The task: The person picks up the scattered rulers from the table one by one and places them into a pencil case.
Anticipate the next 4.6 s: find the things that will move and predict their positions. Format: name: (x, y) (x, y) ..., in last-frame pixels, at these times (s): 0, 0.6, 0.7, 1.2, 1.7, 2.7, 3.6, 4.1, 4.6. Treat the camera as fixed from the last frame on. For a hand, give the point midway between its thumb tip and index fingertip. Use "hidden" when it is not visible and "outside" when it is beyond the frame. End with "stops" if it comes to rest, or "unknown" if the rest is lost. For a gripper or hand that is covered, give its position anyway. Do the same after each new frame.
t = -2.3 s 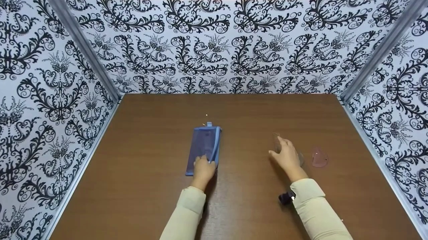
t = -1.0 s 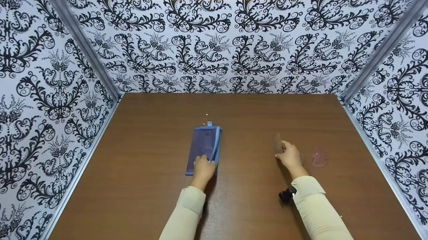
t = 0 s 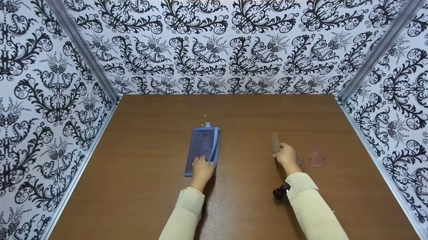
clear straight ruler: (276, 150) (275, 149) (275, 149) (274, 149) (271, 148) (259, 150) (248, 152) (243, 154) (236, 157)
right hand: (278, 151) (279, 152) (279, 151) (278, 150) (274, 149) (262, 152) (252, 154) (246, 156) (240, 159)

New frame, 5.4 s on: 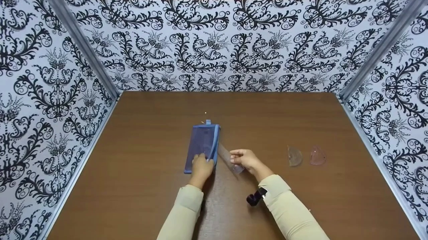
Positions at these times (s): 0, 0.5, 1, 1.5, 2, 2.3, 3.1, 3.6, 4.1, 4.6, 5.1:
clear straight ruler: (229, 159) (225, 160) (221, 162) (219, 160) (216, 159) (216, 158) (214, 157) (211, 156) (211, 155) hidden hidden
right hand: (232, 159) (228, 161) (225, 162) (222, 161) (219, 159) (218, 159) (217, 158) (214, 156) stops

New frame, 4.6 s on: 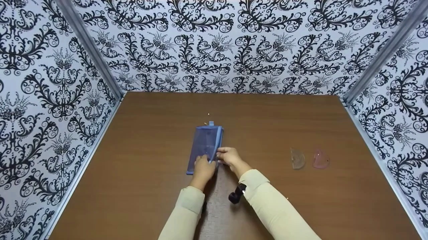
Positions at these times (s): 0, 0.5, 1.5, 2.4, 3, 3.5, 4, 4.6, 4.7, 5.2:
right hand: (217, 154) (216, 155) (215, 157) (223, 154) (227, 149) (234, 147) (240, 146) (249, 144) (251, 144) (259, 141)

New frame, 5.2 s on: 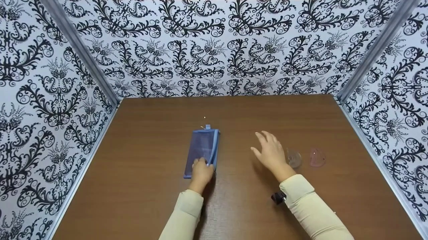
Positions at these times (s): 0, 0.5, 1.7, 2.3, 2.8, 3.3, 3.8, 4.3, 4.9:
right hand: (255, 142) (264, 142) (284, 141) (289, 142) (293, 145) (294, 150) (295, 154) stops

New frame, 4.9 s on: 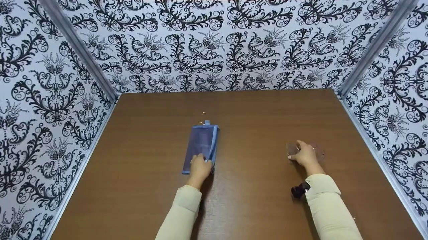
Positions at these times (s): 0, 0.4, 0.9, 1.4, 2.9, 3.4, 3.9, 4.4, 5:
clear yellowish protractor: (294, 153) (293, 152) (293, 152) (291, 153) (286, 149) (279, 148) (272, 147) (264, 147) (257, 147)
right hand: (295, 151) (294, 151) (293, 152) (294, 150) (290, 146) (284, 146) (276, 145) (268, 145) (261, 145)

